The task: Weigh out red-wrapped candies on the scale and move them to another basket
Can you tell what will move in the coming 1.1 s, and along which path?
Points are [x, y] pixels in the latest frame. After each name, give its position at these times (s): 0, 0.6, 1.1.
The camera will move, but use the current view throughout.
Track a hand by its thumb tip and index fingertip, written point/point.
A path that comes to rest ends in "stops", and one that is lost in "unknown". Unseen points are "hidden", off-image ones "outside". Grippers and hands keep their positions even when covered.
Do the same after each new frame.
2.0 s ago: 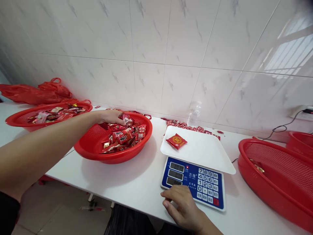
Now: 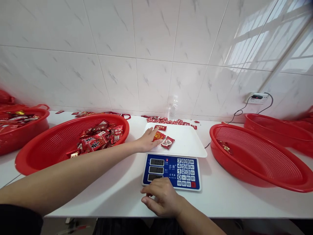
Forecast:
left hand: [163, 140]/[159, 128] [162, 146]/[161, 128] [176, 141]/[171, 128]

